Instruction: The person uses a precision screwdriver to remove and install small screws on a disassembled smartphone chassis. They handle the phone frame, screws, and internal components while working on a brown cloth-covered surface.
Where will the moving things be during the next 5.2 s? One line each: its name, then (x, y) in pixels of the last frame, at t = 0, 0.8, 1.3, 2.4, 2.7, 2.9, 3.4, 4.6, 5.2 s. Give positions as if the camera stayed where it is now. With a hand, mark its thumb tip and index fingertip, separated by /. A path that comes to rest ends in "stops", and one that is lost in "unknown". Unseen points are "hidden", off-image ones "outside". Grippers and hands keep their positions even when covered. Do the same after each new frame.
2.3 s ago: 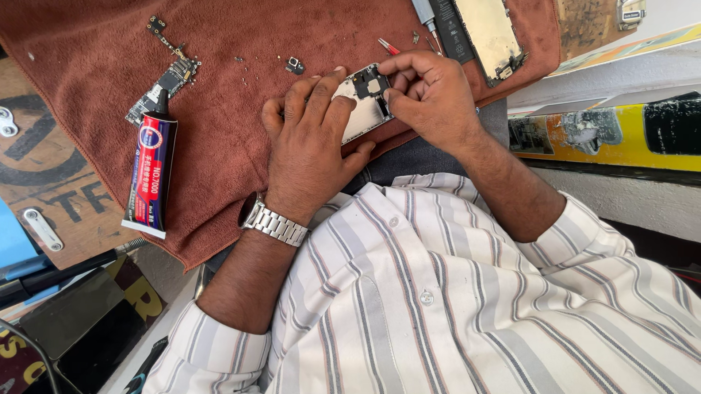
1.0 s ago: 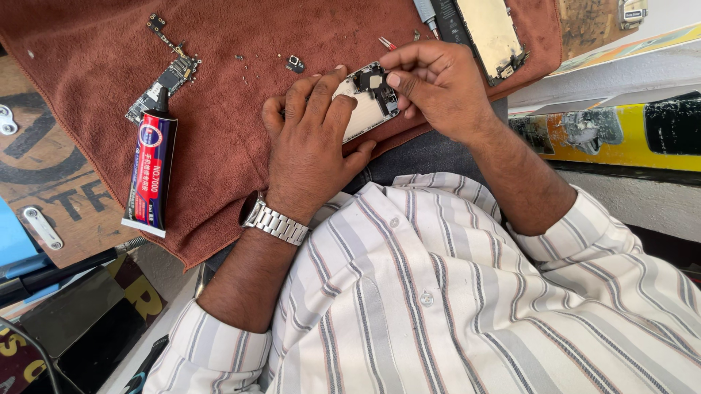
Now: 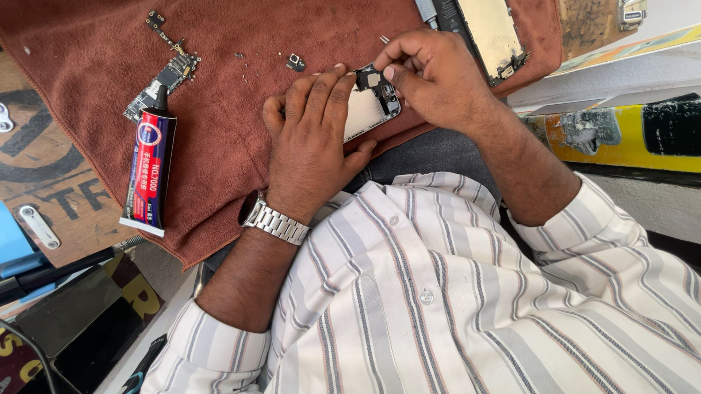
left hand: (372, 148)/(350, 74) (371, 148)/(352, 86) (371, 148)/(354, 87) (371, 150)/(356, 89) (371, 149)/(356, 91) (372, 148)/(356, 87) (372, 150)/(355, 74) (372, 146)/(353, 84) (372, 144)/(356, 88)
right hand: (389, 69)/(382, 66) (383, 67)/(377, 63) (397, 59)/(385, 51) (397, 102)/(394, 73) (400, 104)/(396, 82) (402, 103)/(396, 80) (399, 108)/(393, 92) (399, 105)/(392, 79) (397, 106)/(391, 78)

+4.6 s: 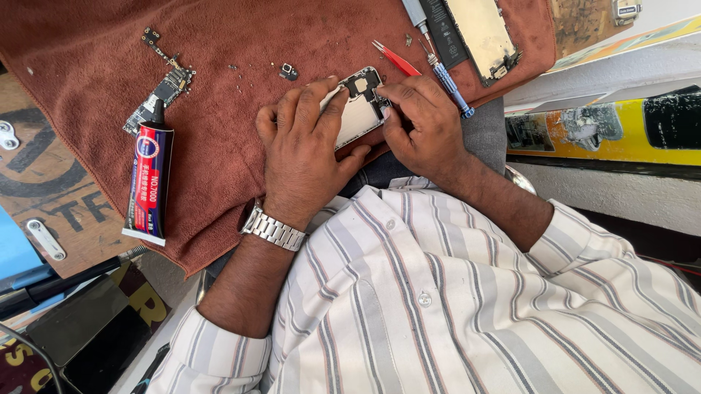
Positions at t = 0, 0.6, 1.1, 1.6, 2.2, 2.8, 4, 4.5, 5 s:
gray precision screwdriver: (413, 11) (413, 11) (413, 11) (413, 11) (413, 11) (413, 11) (409, 1) outside (258, 12)
left hand: (365, 152)/(343, 92) (365, 150)/(347, 95) (367, 151)/(349, 98) (366, 147)/(351, 91) (367, 144)/(354, 82) (374, 142)/(358, 81) (373, 140)/(359, 81) (371, 147)/(349, 76) (370, 150)/(353, 89)
right hand: (390, 110)/(381, 85) (388, 111)/(381, 84) (395, 104)/(389, 74) (377, 109)/(376, 77) (376, 111)/(374, 77) (376, 110)/(374, 77) (402, 6)/(422, 19) outside (265, 27)/(258, 12)

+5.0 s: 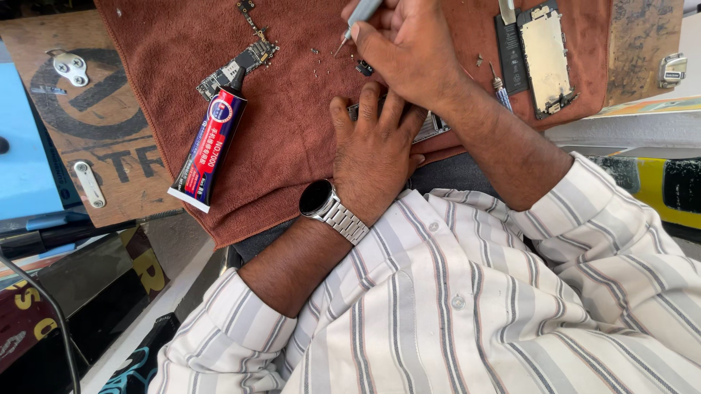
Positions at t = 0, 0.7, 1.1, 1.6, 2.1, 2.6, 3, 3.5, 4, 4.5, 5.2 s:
gray precision screwdriver: (365, 10) (369, 9) (374, 8) (511, 61) (511, 70) (505, 71) (504, 73) (504, 74) (505, 72) (485, 61) (498, 65)
left hand: (420, 161)/(423, 100) (422, 161)/(422, 104) (425, 159)/(426, 99) (423, 162)/(436, 89) (438, 158)/(431, 94) (435, 155)/(434, 91) stops
right hand: (359, 25)/(357, 10) (362, 23)/outside (367, 21)/outside (500, 64)/(553, 22) (495, 69)/(554, 42) (489, 70)/(551, 44) (487, 70)/(548, 47) (487, 71)/(543, 50) (478, 75)/(541, 43) (468, 75)/(503, 39) (472, 74)/(524, 40)

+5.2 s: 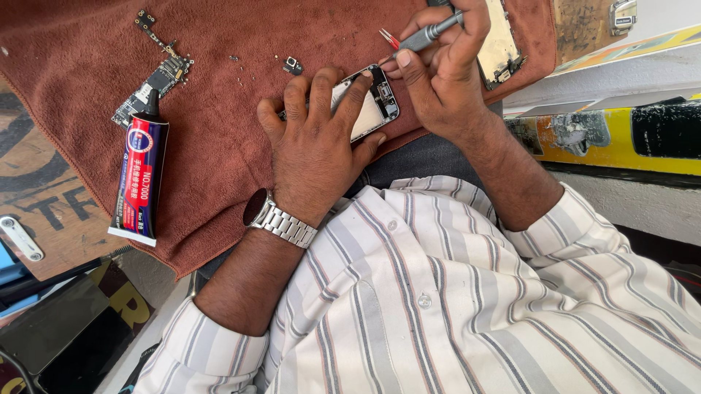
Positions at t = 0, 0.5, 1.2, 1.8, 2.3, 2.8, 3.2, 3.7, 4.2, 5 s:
gray precision screwdriver: (423, 37) (415, 45) (397, 51) (395, 54) (396, 45) (398, 48) (384, 16) (249, 17) (251, 21) (355, 15)
left hand: (382, 141)/(364, 78) (380, 142)/(363, 80) (380, 142)/(362, 82) (380, 141)/(363, 80) (380, 141)/(362, 80) (378, 141)/(361, 80) (373, 139)/(355, 79) (373, 142)/(348, 97) (374, 139)/(349, 94) (375, 141)/(356, 84)
right hand: (402, 51)/(443, 7) (398, 61)/(438, 14) (417, 33)/(400, 31) (393, 41)/(396, 30) (398, 48)/(391, 22) (391, 63)/(402, 22) (372, 40)/outside (243, 41)/outside (247, 40)/outside (337, 38)/outside

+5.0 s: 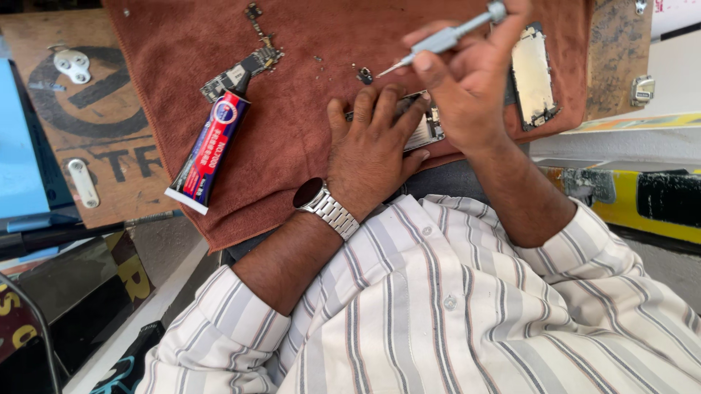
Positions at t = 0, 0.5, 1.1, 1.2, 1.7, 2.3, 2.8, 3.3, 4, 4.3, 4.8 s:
gray precision screwdriver: (442, 41) (505, 90) (501, 94) (501, 94) (500, 95) (501, 96) (499, 97) (498, 102) (496, 104) (484, 102) (489, 97)
right hand: (422, 57)/outside (485, 95)/(548, 66) (480, 98)/(541, 70) (480, 98)/(539, 71) (479, 97)/(538, 73) (479, 98)/(541, 74) (478, 99)/(539, 77) (475, 102)/(538, 76) (473, 107)/(538, 81) (460, 110)/(507, 80) (462, 107)/(523, 64)

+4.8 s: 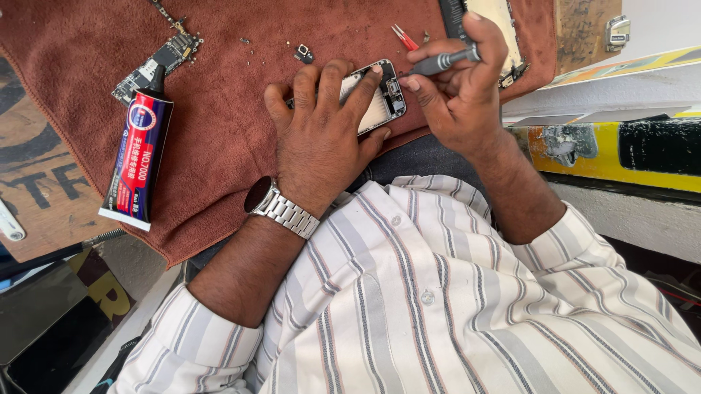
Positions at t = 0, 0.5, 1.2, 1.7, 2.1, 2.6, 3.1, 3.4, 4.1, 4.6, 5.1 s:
gray precision screwdriver: (438, 63) (445, 69) (441, 68) (384, 40) (302, 32) (305, 34) (327, 41) (338, 45) (387, 59) (387, 89) (447, 60)
left hand: (385, 135)/(374, 72) (385, 136)/(375, 73) (377, 121)/(369, 96) (280, 100)/(270, 98) (233, 87)/(217, 74) (234, 89)/(217, 69) (267, 91)/(258, 89) (273, 89)/(267, 89) (319, 96)/(310, 97) (337, 116)/(329, 93) (368, 136)/(360, 91)
right hand: (413, 78)/(466, 22) (423, 77)/(488, 32) (426, 78)/(476, 29) (367, 56)/outside (287, 50)/outside (290, 52)/outside (309, 60)/outside (320, 63)/outside (368, 80)/(434, 15) (369, 110)/(426, 44) (427, 65)/(508, 19)

